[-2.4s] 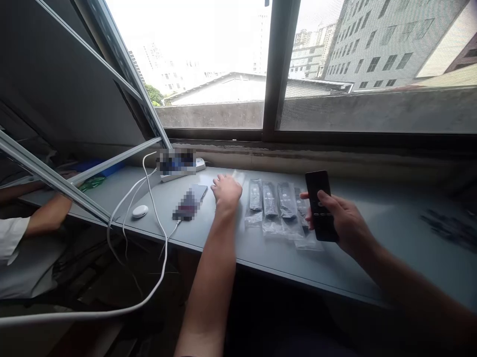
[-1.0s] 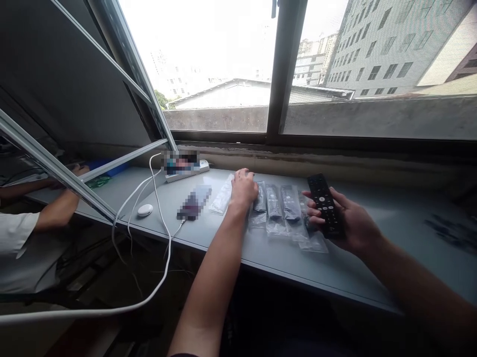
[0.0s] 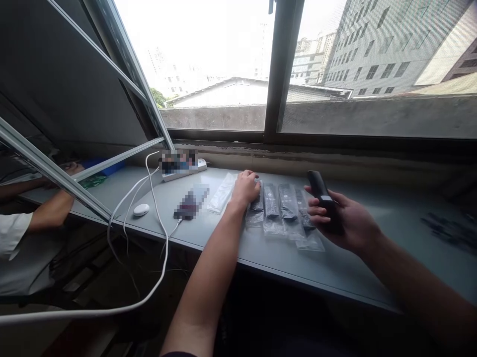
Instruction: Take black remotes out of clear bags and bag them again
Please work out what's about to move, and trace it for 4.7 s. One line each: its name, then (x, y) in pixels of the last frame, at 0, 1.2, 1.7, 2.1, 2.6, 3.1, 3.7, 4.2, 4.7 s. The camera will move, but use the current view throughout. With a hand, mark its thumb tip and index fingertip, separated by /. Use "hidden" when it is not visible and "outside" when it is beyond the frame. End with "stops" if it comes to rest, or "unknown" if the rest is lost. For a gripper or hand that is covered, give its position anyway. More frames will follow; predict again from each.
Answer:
black remote control: (324, 202) (321, 195) (323, 197) (322, 196) (318, 196) (319, 199) (324, 198) (318, 197) (315, 199)
right hand: (323, 194)/(306, 188) (324, 191)/(312, 187) (322, 192)/(309, 187) (325, 193)/(310, 187) (325, 192)/(313, 189) (322, 192)/(308, 187) (322, 192)/(310, 188) (324, 193)/(312, 190) (314, 204)/(312, 191)

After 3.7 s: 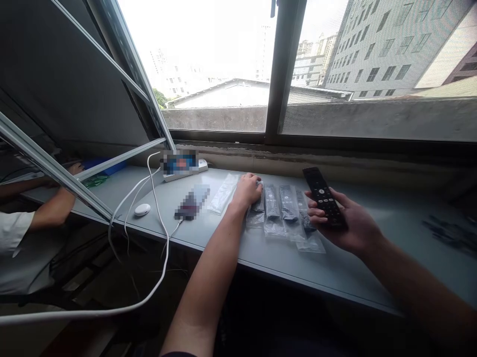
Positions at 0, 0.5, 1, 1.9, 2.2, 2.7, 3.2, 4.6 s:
black remote control: (325, 199) (319, 198) (316, 200) (335, 199) (335, 196) (328, 190) (323, 191) (324, 196)
right hand: (323, 193)/(310, 189) (324, 195)/(312, 191) (315, 205)/(312, 193) (316, 204)/(322, 193) (318, 201)/(323, 192) (319, 198)/(319, 189) (324, 192)/(320, 193) (328, 186)/(317, 189)

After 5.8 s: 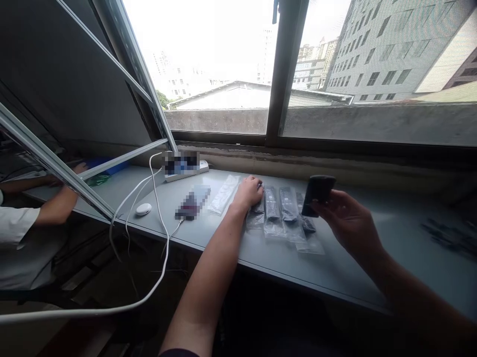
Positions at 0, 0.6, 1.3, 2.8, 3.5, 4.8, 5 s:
black remote control: (317, 196) (322, 210) (317, 210) (316, 202) stops
black remote control: (259, 203) (259, 203) (258, 200) (308, 217) stops
clear plastic bag: (257, 209) (257, 209) (256, 206) (314, 225) (315, 225) (305, 211) (305, 211)
left hand: (262, 187)/(263, 185) (265, 188)/(262, 184) (264, 191)/(255, 180) (297, 186)/(301, 191) (295, 185)/(288, 196) (289, 180)/(282, 178) (295, 187)/(284, 177)
right hand: (312, 205)/(316, 192) (316, 206)/(310, 198) (315, 212)/(315, 204) (296, 212)/(298, 220) stops

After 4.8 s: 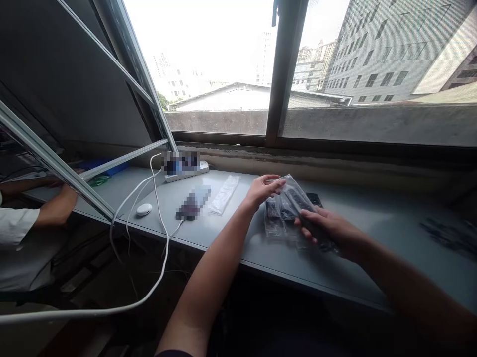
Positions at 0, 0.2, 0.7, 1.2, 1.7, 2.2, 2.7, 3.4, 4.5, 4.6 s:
black remote control: (309, 216) (310, 218) (317, 228) (312, 219) (318, 229) (317, 226) (320, 233) (331, 219) (323, 227) (323, 228)
clear plastic bag: (306, 211) (305, 211) (305, 210) (300, 204) (299, 202) (294, 197) (291, 188) (282, 186) (274, 192) (274, 193)
left hand: (289, 180)/(282, 178) (295, 187)/(284, 177) (298, 191)/(288, 175) (293, 182)/(282, 176) (295, 186)/(285, 178) (296, 187)/(290, 192) (293, 185)/(289, 188) (279, 175)/(277, 179) (253, 168)/(262, 167) (253, 169)/(261, 168)
right hand: (299, 211)/(298, 222) (299, 211)/(298, 221) (297, 211)/(298, 222) (299, 210)/(300, 219) (299, 210)/(298, 221) (299, 209)/(299, 219) (300, 209)/(298, 219) (316, 194)/(305, 194) (304, 205)/(293, 214) (304, 205)/(293, 214)

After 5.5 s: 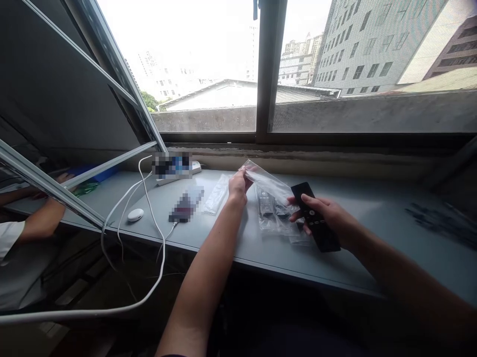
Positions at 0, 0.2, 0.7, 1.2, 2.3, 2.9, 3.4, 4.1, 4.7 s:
black remote control: (315, 217) (315, 217) (315, 217) (319, 214) (320, 223) (320, 215) (322, 213) (317, 226) (319, 226)
left hand: (245, 167)/(249, 167) (240, 165)/(248, 166) (249, 166)/(253, 168) (265, 179)/(266, 171) (265, 168)/(266, 153) (265, 169)/(271, 168) (262, 177)/(263, 162) (268, 175)/(272, 161) (272, 174)/(269, 157)
right hand: (299, 196)/(288, 203) (298, 196)/(287, 203) (299, 196)/(288, 202) (307, 190)/(293, 199) (305, 197)/(287, 209) (303, 192)/(291, 199) (305, 191)/(296, 191) (300, 205)/(288, 215) (302, 204)/(288, 214)

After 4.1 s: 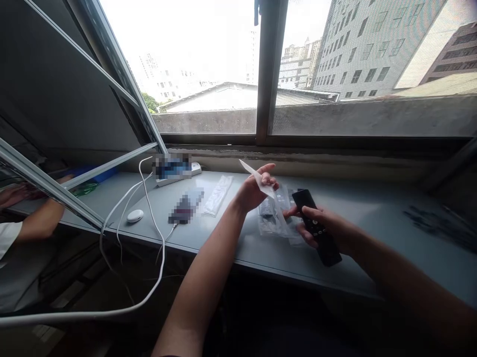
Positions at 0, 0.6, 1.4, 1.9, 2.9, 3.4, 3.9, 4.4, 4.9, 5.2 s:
black remote control: (317, 228) (318, 229) (316, 219) (322, 217) (317, 223) (318, 223) (319, 221) (312, 204) (308, 200) (309, 198)
clear plastic bag: (267, 190) (264, 185) (270, 182) (264, 192) (271, 193) (224, 198) stops
left hand: (268, 177)/(272, 164) (271, 176)/(269, 159) (264, 174)/(265, 165) (266, 173)/(266, 159) (269, 177)/(270, 170) (226, 183)/(226, 178) (316, 188)/(314, 195) (270, 165)/(272, 176) (259, 173)/(260, 183) (261, 174)/(261, 184)
right hand: (299, 207)/(288, 217) (301, 206)/(287, 216) (298, 201)/(288, 199) (306, 195)/(301, 207) (301, 199)/(283, 205) (302, 200)/(289, 210) (306, 191)/(293, 206) (308, 192)/(292, 198) (310, 191)/(301, 194) (307, 193)/(296, 193)

